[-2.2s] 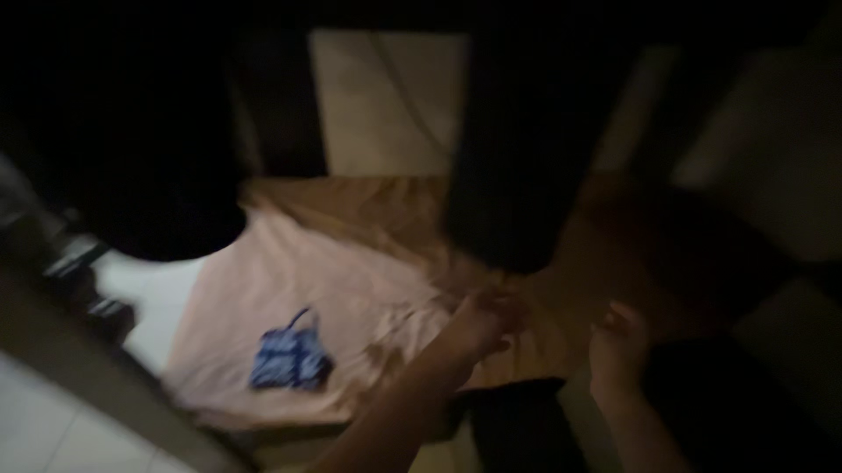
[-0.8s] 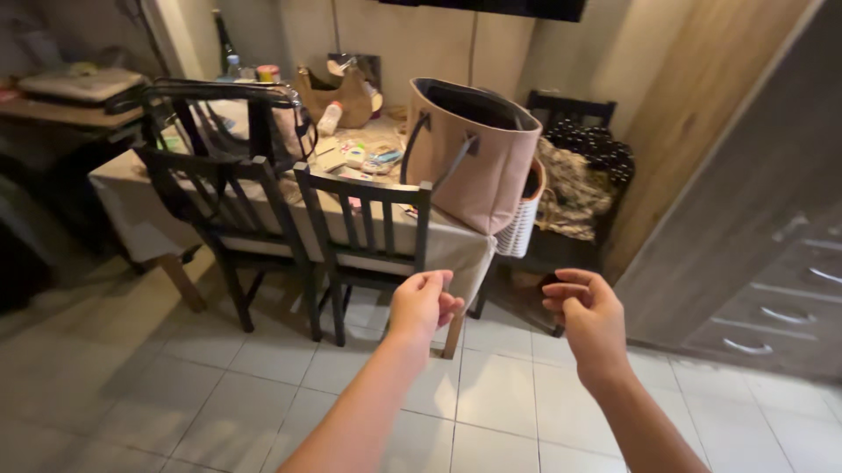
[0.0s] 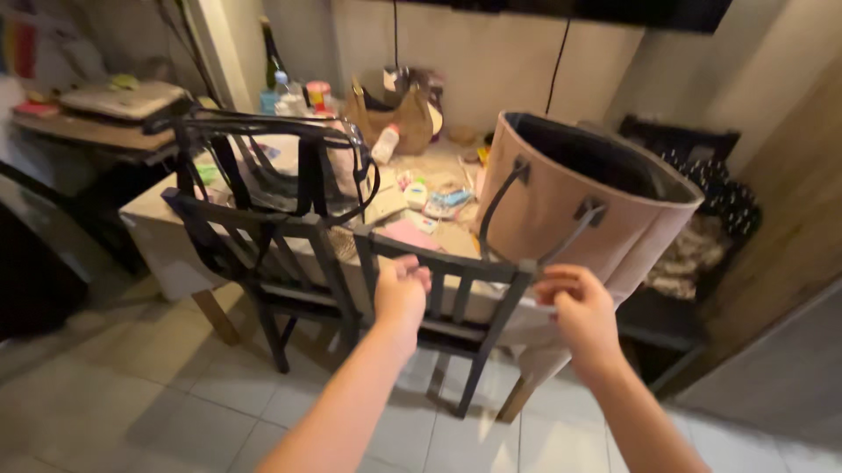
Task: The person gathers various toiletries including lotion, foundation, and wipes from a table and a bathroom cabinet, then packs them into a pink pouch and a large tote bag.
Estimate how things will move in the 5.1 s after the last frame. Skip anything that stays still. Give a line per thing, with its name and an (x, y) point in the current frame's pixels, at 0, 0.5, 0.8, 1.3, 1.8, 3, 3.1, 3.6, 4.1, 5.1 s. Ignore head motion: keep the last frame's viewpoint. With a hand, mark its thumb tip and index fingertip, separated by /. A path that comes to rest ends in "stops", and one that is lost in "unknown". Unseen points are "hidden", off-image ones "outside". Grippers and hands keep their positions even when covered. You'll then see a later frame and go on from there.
cream wallet: (385, 204) (385, 204) (385, 204) (385, 204) (388, 201) (450, 191) (453, 189) (428, 163) (420, 155) (417, 177)
left hand: (419, 277)/(418, 261) (381, 229)/(389, 210) (393, 215)/(397, 210) (388, 215)/(392, 207) (393, 211)/(391, 207) (432, 182)/(436, 189) (439, 174)/(450, 185) (432, 163)/(440, 161) (416, 169)/(422, 147) (425, 190)/(433, 196)
right hand: (563, 301)/(548, 273) (497, 225)/(488, 207) (470, 209)/(461, 198) (443, 213)/(441, 209) (401, 197)/(402, 204) (483, 171)/(475, 182) (481, 169)/(474, 181) (440, 154)/(438, 164) (431, 157)/(423, 153) (404, 206)/(428, 167)

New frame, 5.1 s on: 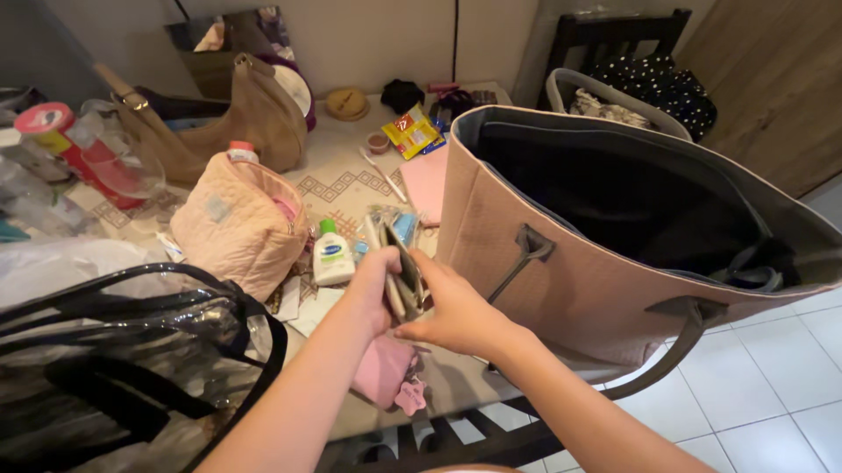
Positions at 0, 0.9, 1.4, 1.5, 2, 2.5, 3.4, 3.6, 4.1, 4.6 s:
cream wallet: (396, 269) (357, 283) (380, 278) (396, 268) (395, 254) (422, 300) stops
small folded white paper: (316, 309) (316, 309) (316, 309) (316, 309) (316, 309) (318, 294) (341, 196) (336, 171) (360, 197) (417, 228)
left hand: (399, 262)/(412, 263) (360, 246)/(381, 263) (402, 317)/(387, 249) (417, 319)/(399, 250) (441, 312)/(364, 255) (355, 299)/(339, 296) (351, 223)/(343, 220) (349, 192)/(337, 183) (370, 197)/(353, 175) (414, 211)/(411, 200)
right hand: (400, 333)/(407, 247) (373, 280)/(364, 268) (408, 257)/(402, 248) (432, 234)/(422, 227) (382, 279)/(388, 260) (424, 299)/(439, 273) (405, 256)/(406, 225) (404, 202)/(407, 183) (414, 188)/(417, 182) (454, 222)/(459, 219)

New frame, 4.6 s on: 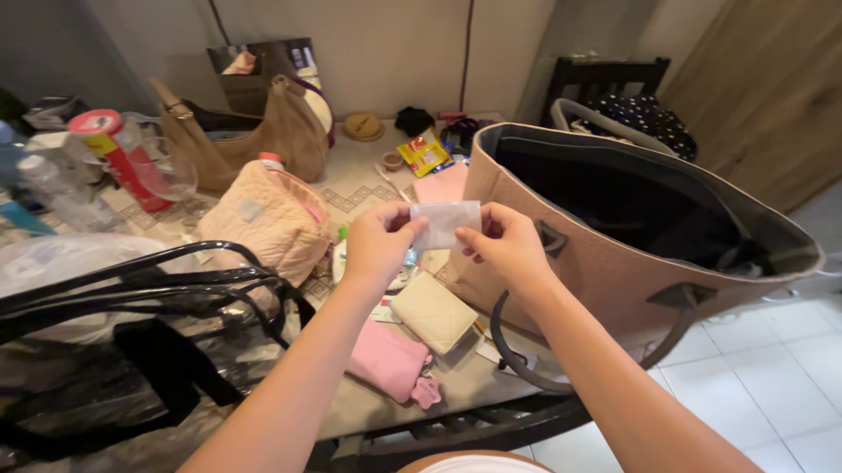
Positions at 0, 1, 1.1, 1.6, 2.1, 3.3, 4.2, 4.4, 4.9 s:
cream wallet: (434, 313) (437, 308) (422, 302) (416, 298) (411, 337) (425, 333) (433, 324) (432, 313) (414, 337)
small folded white paper: (445, 223) (480, 275) (477, 285) (475, 306) (456, 314) (430, 325) (420, 319) hidden hidden
left hand: (422, 223)/(419, 214) (486, 337)/(423, 288) (479, 339)/(428, 281) (433, 284)/(422, 277) (386, 350)/(374, 316) (399, 373)/(411, 327) (401, 353)/(413, 321) (402, 365)/(413, 320) (375, 316)/(351, 307)
right hand: (460, 233)/(464, 231) (477, 285)/(473, 268) (473, 296)/(469, 285) (477, 319)/(467, 312) (461, 318)/(455, 317) (439, 337)/(436, 324) (429, 341)/(418, 337) (425, 348)/(423, 345) (428, 308)/(414, 296)

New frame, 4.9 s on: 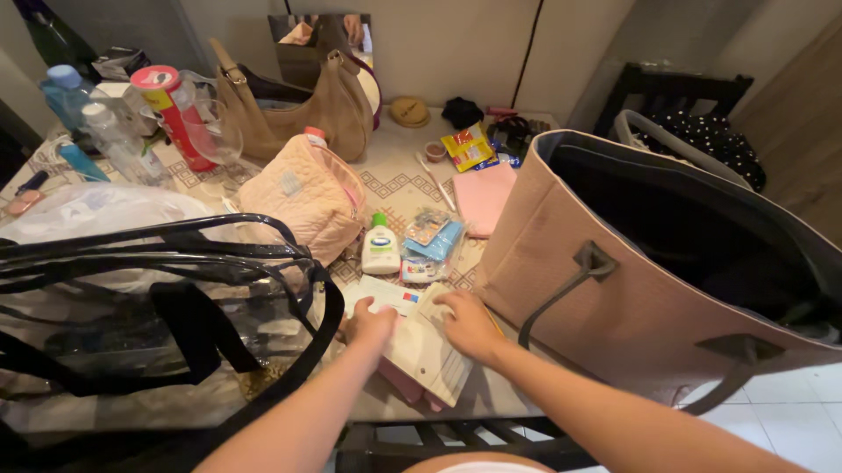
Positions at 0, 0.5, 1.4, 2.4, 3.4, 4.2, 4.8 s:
cream wallet: (429, 344) (441, 359) stops
flat white sachet: (384, 296) (373, 268) (383, 193) (559, 213) outside outside outside
left hand: (393, 314)/(371, 300) (387, 308)/(381, 307) (399, 252)/(382, 245) (520, 221)/(506, 224) (645, 254)/(628, 238) (548, 227)/(540, 215) (676, 258)/(674, 236)
right hand: (448, 316)/(436, 301) (403, 300)/(403, 281) (419, 258)/(416, 252) (525, 250)/(530, 231) (731, 187)/(737, 176) (672, 201)/(667, 184) (718, 188)/(712, 177)

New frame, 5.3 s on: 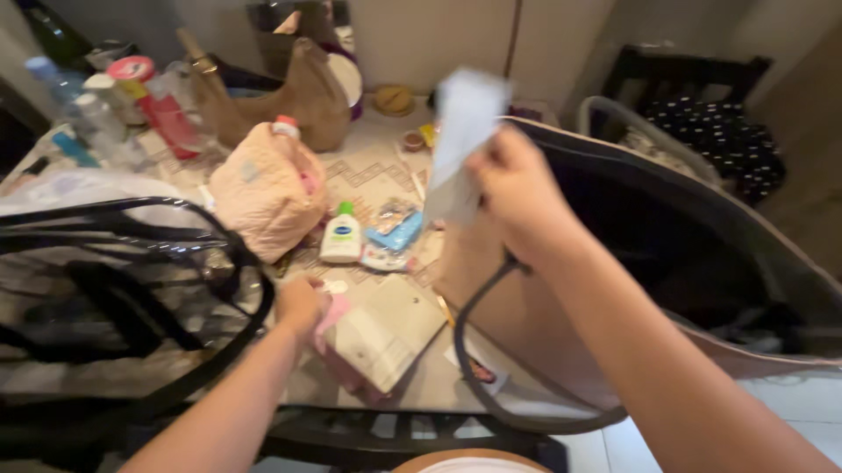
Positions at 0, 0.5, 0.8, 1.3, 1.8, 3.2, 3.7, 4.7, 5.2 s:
flat white sachet: (463, 145) (413, 309) (415, 312) (419, 319) (430, 269) (420, 232) (445, 197) (435, 219) (437, 215)
small teal and white wipes pack: (387, 260) (387, 260) (388, 253) (399, 255) (368, 233) (425, 240) (414, 156) (411, 147) (373, 170)
flat pink pouch: (447, 175) (447, 175) (447, 175) (447, 175) (447, 175) (447, 175) (474, 154) (477, 120) (377, 216)
left hand: (327, 296)/(321, 283) (390, 280)/(396, 261) (385, 278)/(379, 252) (394, 282)/(391, 260) (399, 244)/(398, 244) (414, 235)/(391, 244) (451, 201)/(452, 199) (455, 131)/(454, 118) (372, 223)/(380, 220)
right hand: (473, 162)/(464, 144) (423, 313)/(415, 296) (425, 312)/(419, 300) (428, 317)/(421, 308) (436, 270)/(427, 258) (415, 244)/(413, 232) (443, 198)/(439, 192) (439, 216)/(428, 210) (437, 216)/(425, 200)

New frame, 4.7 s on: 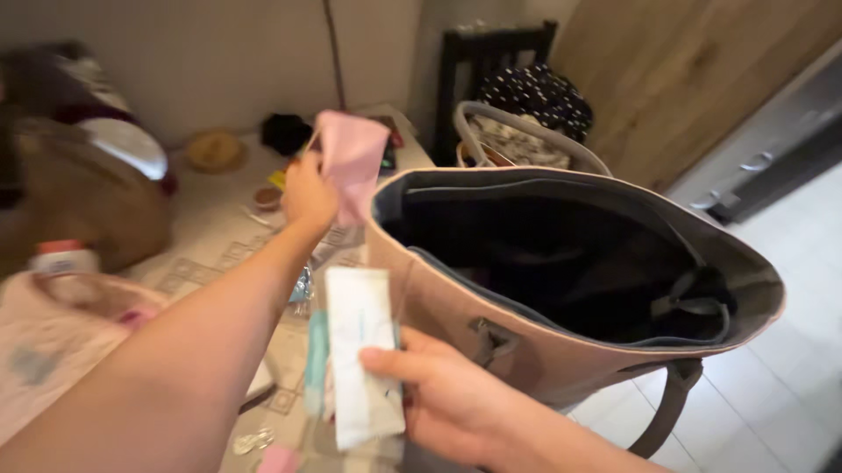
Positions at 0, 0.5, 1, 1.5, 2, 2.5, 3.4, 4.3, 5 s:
flat white sachet: (363, 355) (379, 386) (388, 377) (339, 471) (320, 446) (317, 450) (310, 448) hidden hidden
small teal and white wipes pack: (318, 361) (321, 384) (346, 365) (332, 454) (308, 432) (304, 439) (298, 436) hidden hidden
flat pink pouch: (351, 160) (262, 422) outside outside outside outside outside outside outside
left hand: (329, 181)/(322, 164) (270, 390)/(280, 380) outside outside outside outside outside outside outside
right hand: (370, 355)/(346, 338) (385, 401)/(348, 359) (388, 399)/(380, 367) outside/(340, 447) (349, 453)/(340, 420) (337, 459)/(332, 437) outside/(310, 435) (318, 437)/(318, 435) (318, 443)/(316, 440)

